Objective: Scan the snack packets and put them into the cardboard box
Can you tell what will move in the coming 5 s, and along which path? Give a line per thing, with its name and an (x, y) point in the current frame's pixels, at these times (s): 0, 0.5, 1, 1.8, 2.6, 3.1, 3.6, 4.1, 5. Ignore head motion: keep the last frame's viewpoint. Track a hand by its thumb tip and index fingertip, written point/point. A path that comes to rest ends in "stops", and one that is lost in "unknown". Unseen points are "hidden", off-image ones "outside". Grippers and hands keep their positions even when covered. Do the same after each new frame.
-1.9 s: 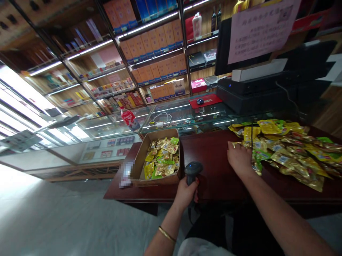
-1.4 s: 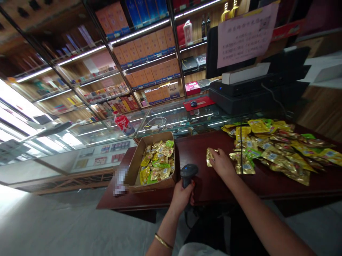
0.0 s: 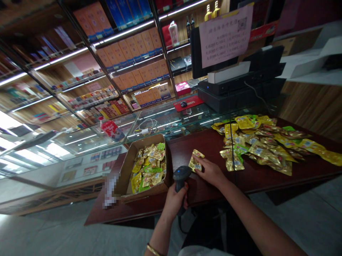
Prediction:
gold foil snack packet: (196, 161) (196, 161) (196, 160) (196, 159) (196, 159) (183, 148) (144, 173) stops
gold foil snack packet: (235, 163) (235, 163) (235, 163) (235, 163) (235, 163) (235, 163) (235, 163) (215, 156) (202, 159)
left hand: (188, 184)/(186, 186) (188, 188)/(186, 190) (192, 192)/(189, 194) (191, 191)/(188, 193) (190, 192)/(188, 195) (187, 189)/(185, 192) (186, 189)/(185, 191) (187, 188)/(185, 191) (191, 190)/(188, 192)
right hand: (197, 169)/(193, 156) (196, 168)/(192, 162) (197, 169)/(192, 159) (198, 169)/(193, 157) (198, 169)/(192, 158) (181, 159)/(179, 147) (214, 154)/(214, 146) (216, 161)/(213, 148) (200, 165)/(200, 155)

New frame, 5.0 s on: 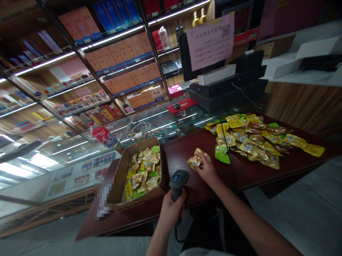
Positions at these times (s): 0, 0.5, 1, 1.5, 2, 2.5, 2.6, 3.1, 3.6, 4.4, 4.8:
right hand: (196, 165)/(194, 155) (194, 167)/(190, 159) (194, 169)/(189, 160) (195, 169)/(189, 160) (196, 169)/(189, 160) (196, 169)/(189, 160) (196, 169)/(189, 160) (195, 169)/(189, 161) (194, 169)/(188, 164) (192, 170)/(188, 163) (193, 169)/(188, 161)

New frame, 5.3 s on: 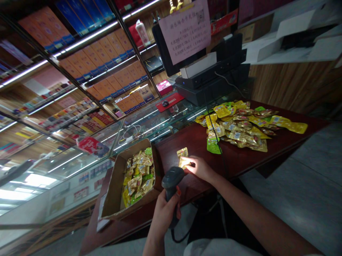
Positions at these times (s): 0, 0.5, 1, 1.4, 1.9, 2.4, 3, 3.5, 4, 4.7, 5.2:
gold foil snack packet: (183, 158) (184, 159) (183, 158) (184, 158) (184, 158) (185, 160) (186, 164) (187, 165) (186, 167) (157, 156) (143, 166)
left hand: (181, 190)/(179, 195) (181, 189)/(180, 194) (184, 186)/(182, 189) (185, 186)/(182, 191) (186, 185)/(183, 188) (183, 188)/(182, 190) (184, 191)/(181, 194) (182, 189)/(179, 194) (180, 186)/(178, 189) (180, 190)/(179, 191) (178, 190)/(178, 190)
right hand: (187, 166)/(181, 158) (187, 167)/(181, 158) (185, 167)/(180, 161) (187, 167)/(180, 160) (187, 167)/(179, 161) (188, 165)/(183, 155) (186, 167)/(181, 157) (187, 168)/(180, 158) (187, 169)/(180, 160) (157, 153)/(156, 145) (202, 149)/(205, 139)

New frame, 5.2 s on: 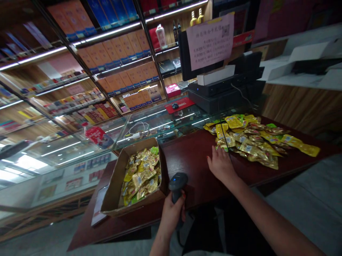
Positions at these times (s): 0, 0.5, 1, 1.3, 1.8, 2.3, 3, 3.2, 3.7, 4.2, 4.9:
black handheld barcode scanner: (177, 188) (179, 188) (180, 185) (182, 184) (184, 184) (186, 185) (178, 189) (176, 190) (178, 188) (178, 189) (185, 186)
green snack packet: (222, 148) (202, 164) (197, 173) (198, 176) (199, 175) (199, 174) (157, 160) (139, 171) stops
gold foil snack packet: hidden (226, 142) (226, 142) (226, 142) (226, 142) (226, 142) (226, 142) (226, 142) (217, 150) (200, 166) (203, 172)
left hand: (185, 194)/(183, 194) (188, 193)/(185, 194) (190, 192)/(187, 191) (193, 192)/(189, 192) (195, 193)/(191, 194) (197, 195)/(192, 196) (187, 193)/(185, 196) (186, 192)/(184, 196) (186, 193)/(184, 194) (188, 195)/(185, 195) (195, 196)/(190, 199)
right hand: (211, 156)/(215, 147) (205, 164)/(200, 161) (198, 171)/(195, 159) (198, 171)/(194, 162) (198, 171)/(195, 161) (199, 171)/(195, 161) (158, 157)/(156, 148) (152, 158)/(149, 152) (201, 158)/(205, 148) (197, 167)/(205, 155) (203, 165)/(199, 158)

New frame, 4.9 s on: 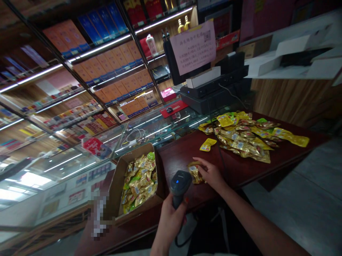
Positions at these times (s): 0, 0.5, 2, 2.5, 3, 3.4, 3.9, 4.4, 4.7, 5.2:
black handheld barcode scanner: (179, 189) (178, 190) (176, 193) (176, 192) (173, 190) (176, 188) (178, 188) (179, 189) (178, 189) (170, 193)
gold foil snack packet: (197, 173) (196, 172) (141, 184) stops
yellow snack packet: (208, 144) (208, 144) (204, 147) (200, 164) (198, 168) (198, 169) (195, 169) (196, 169) (195, 170) (140, 167)
left hand: (189, 198)/(185, 201) (188, 199)/(186, 200) (184, 197)/(182, 199) (185, 198)/(183, 199) (182, 196)/(181, 197) (185, 195)/(183, 195) (188, 195)/(187, 198) (189, 198)/(186, 199) (187, 197)/(185, 197) (177, 195)/(178, 197)
right hand: (198, 166)/(193, 159) (199, 165)/(194, 160) (206, 152)/(203, 145) (200, 164)/(197, 156) (197, 163)/(198, 153) (199, 164)/(193, 157) (194, 170)/(192, 158) (195, 169)/(193, 158) (196, 169)/(196, 158) (155, 157)/(154, 147)

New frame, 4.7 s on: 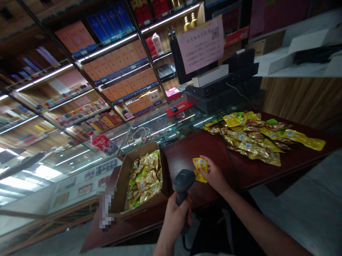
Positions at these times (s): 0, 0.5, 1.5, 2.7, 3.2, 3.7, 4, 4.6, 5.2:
black handheld barcode scanner: (183, 188) (174, 192) (175, 191) (180, 187) (183, 185) (183, 185) (176, 192) (178, 190) (179, 191)
yellow snack packet: (200, 169) (146, 164) stops
yellow snack packet: hidden hidden (198, 163) (200, 168) (201, 168) (201, 168) (183, 158) (130, 179) (130, 179)
yellow-gold snack packet: hidden hidden hidden (212, 130) (212, 130) (212, 130) (212, 130) (209, 129) (201, 164)
left hand: (192, 196)/(190, 196) (181, 194)/(182, 196) (184, 195)/(182, 196) (189, 193)/(189, 190) (191, 193)/(191, 192) (193, 191)/(192, 193) (185, 193)/(185, 196) (185, 194)/(186, 196) (188, 196)/(186, 196)
right hand: (201, 169)/(201, 157) (160, 155)/(159, 145) (205, 171)/(197, 167) (204, 170)/(195, 159) (205, 171)/(196, 158) (204, 172)/(198, 157) (184, 161)/(183, 149) (206, 136)/(207, 129) (203, 161)/(195, 155)

